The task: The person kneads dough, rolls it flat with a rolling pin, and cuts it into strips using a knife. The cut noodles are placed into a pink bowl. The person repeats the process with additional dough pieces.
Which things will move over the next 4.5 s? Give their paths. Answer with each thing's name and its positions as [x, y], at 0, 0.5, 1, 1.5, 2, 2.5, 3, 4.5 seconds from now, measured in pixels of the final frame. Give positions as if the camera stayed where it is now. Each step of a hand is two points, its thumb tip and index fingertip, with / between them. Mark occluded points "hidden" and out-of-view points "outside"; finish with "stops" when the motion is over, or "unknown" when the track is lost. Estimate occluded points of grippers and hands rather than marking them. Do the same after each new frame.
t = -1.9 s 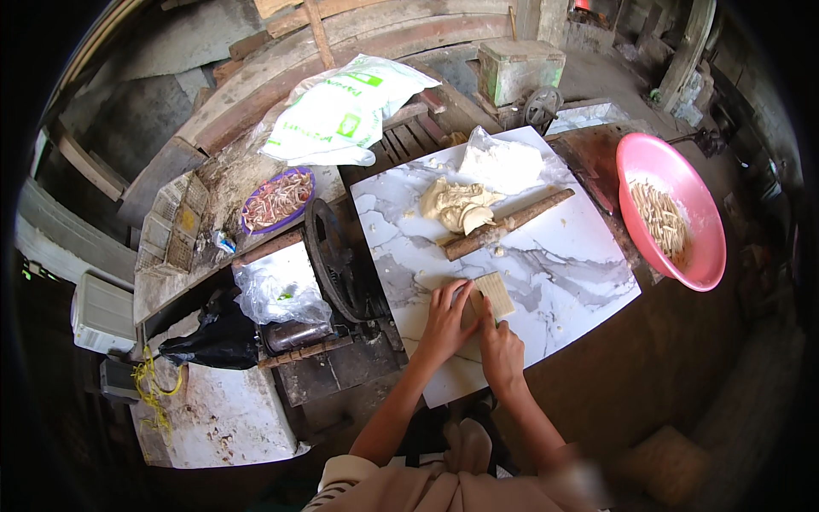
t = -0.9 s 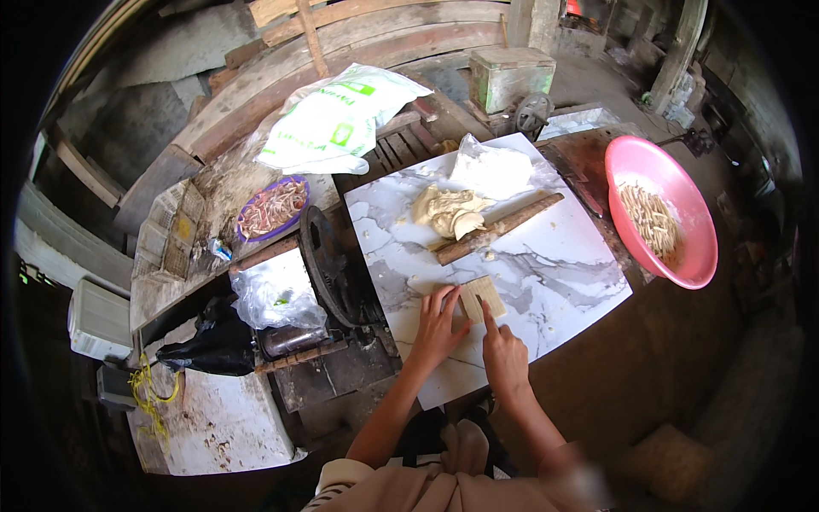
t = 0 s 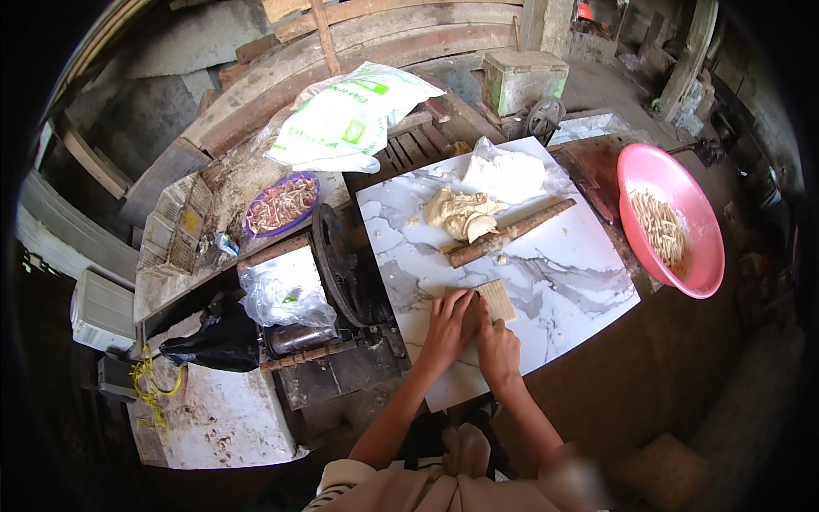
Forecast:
green-handled knife: [482, 303] [487, 323] [496, 325] [477, 297] [481, 309] [486, 327] [543, 307] [566, 280]
left hand: [473, 325]/[471, 291] [475, 323]/[472, 290] [475, 325]/[470, 291] [469, 329]/[470, 296] [470, 331]/[471, 296] [474, 327]/[468, 295] [484, 312]/[480, 280] [494, 298]/[492, 291]
right hand: [488, 334]/[486, 296] [495, 360]/[494, 319] [504, 365]/[503, 325] [479, 327]/[481, 291] [487, 338]/[485, 300] [494, 364]/[492, 323] [544, 325]/[545, 297] [519, 294]/[521, 287]

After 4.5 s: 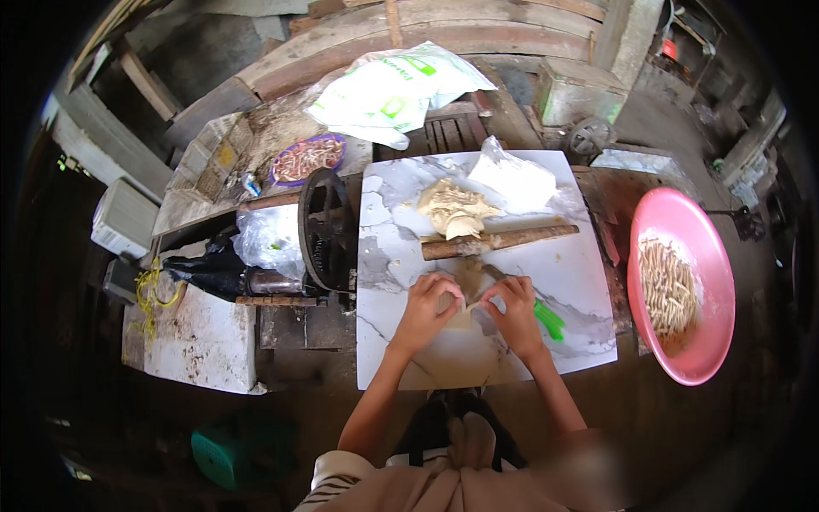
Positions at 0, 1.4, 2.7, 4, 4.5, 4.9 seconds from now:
left hand: [458, 302]/[457, 294] [662, 241]/[661, 237] [452, 288]/[452, 280] [494, 298]/[491, 293] [637, 299]/[636, 294] [647, 300]/[648, 295]
right hand: [487, 306]/[490, 301] [667, 244]/[666, 235] [466, 288]/[466, 281] [576, 298]/[579, 292] [666, 301]/[668, 295] [667, 289]/[667, 283]

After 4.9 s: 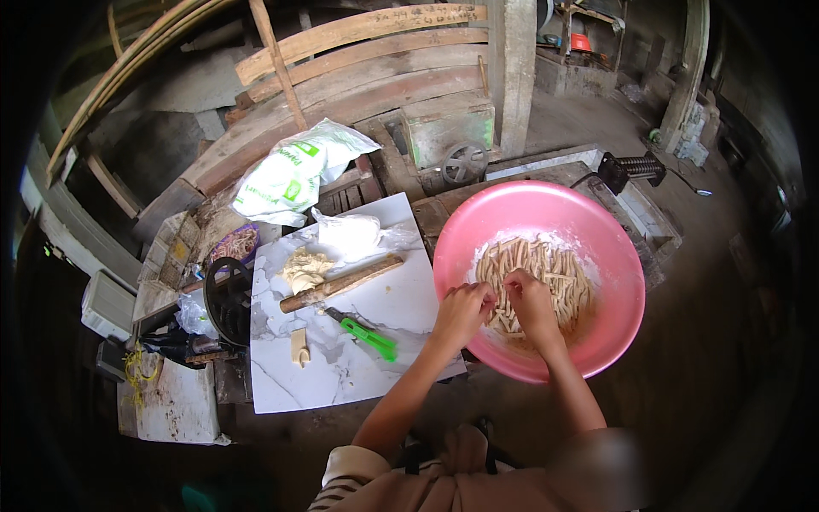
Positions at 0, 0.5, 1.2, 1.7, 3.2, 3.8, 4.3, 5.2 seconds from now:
left hand: [490, 303]/[487, 297] [380, 312]/[376, 307] [314, 367]/[305, 364] [303, 348]/[297, 342] [310, 355]/[308, 350] [308, 335]/[309, 325] [310, 337]/[308, 329] [295, 345]/[290, 338]
right hand: [513, 284]/[510, 278] [397, 310]/[393, 304] [322, 354]/[324, 344] [332, 349]/[328, 336] [351, 349]/[343, 340] [330, 333]/[325, 326] [326, 337]/[324, 328] [331, 331]/[332, 326]

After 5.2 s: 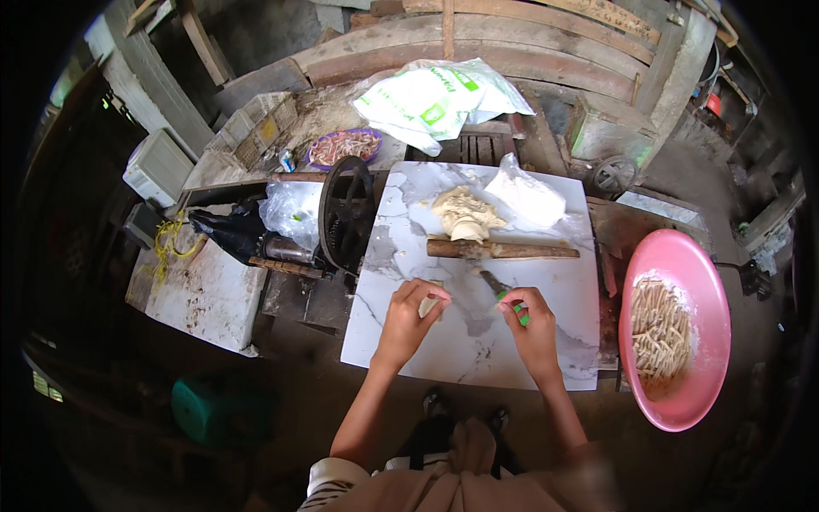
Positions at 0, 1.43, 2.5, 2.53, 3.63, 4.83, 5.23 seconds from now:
left hand: [446, 304]/[445, 295] [460, 318]/[457, 310] [460, 242]/[457, 232] [461, 235]/[456, 226] [427, 289]/[436, 280] [438, 288]/[437, 283] [430, 300]/[431, 293]
right hand: [505, 306]/[508, 302] [477, 320]/[477, 308] [470, 231]/[473, 228] [469, 227]/[474, 224] [455, 293]/[450, 282] [448, 292]/[452, 286] [448, 309]/[454, 302]

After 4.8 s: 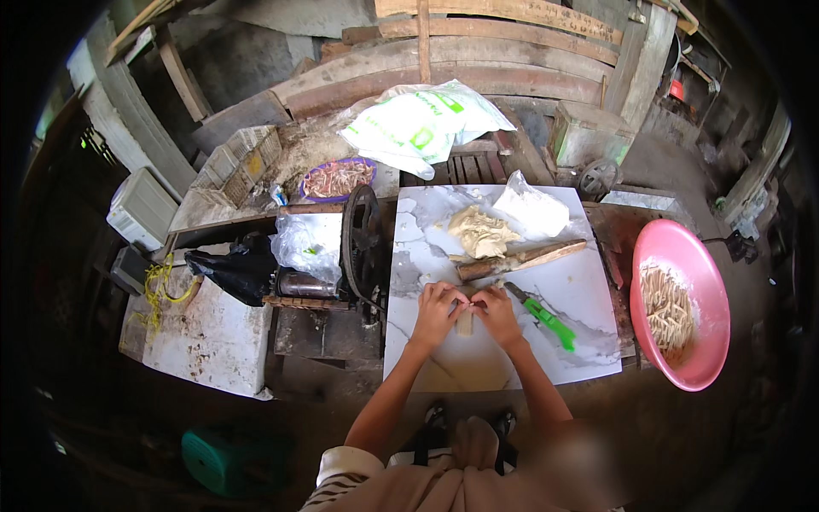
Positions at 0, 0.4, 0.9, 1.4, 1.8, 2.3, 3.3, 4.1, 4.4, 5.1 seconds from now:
thin dough strip: hidden [465, 322] [517, 294] [658, 282] [666, 298] hidden hidden hidden hidden hidden
thin dough strip: hidden [477, 324] [518, 307] [672, 308] [689, 326] hidden hidden hidden hidden hidden
left hand: [463, 306]/[462, 301] [462, 317]/[461, 311] [512, 283]/[513, 279] [657, 262]/[653, 263] [676, 287]/[674, 286] [656, 296]/[660, 291] [442, 310]/[442, 295] [458, 305]/[457, 295] [453, 311]/[449, 301] [677, 302]/[682, 297]
right hand: [471, 309]/[474, 302] [479, 324]/[484, 317] [535, 300]/[538, 294] [683, 302]/[680, 300] [695, 322]/[697, 321] [673, 308]/[672, 300] [471, 308]/[468, 296] [465, 307]/[468, 300] [484, 313]/[489, 307] [705, 313]/[709, 305]

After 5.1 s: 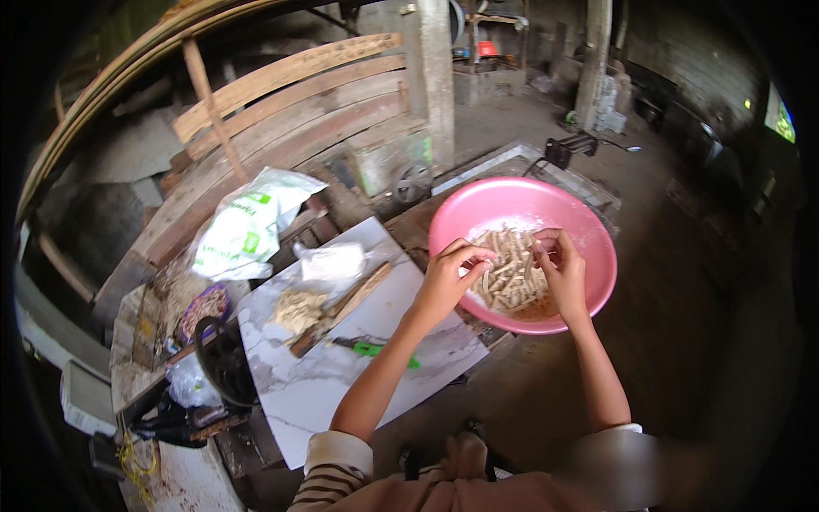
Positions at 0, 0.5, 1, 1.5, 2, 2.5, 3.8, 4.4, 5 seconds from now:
lump of dough: [299, 310] [299, 310] [299, 310] [299, 310] [309, 311] [311, 318] [304, 311] [311, 306] [297, 276]
left hand: [486, 266]/[489, 258] [514, 261]/[514, 259] [452, 257]/[446, 258] [301, 343]/[290, 336] [301, 303]/[294, 300] [297, 302]/[296, 305] [318, 316]/[289, 297] [320, 318]/[292, 295] [275, 289]/[294, 278]
right hand: [536, 250]/[538, 239] [537, 255]/[534, 253] [512, 239]/[506, 234] [331, 322]/[329, 309] [298, 313]/[309, 287] [295, 311]/[307, 294] [293, 295]/[303, 291] [318, 267]/[318, 280] [308, 248]/[295, 259]

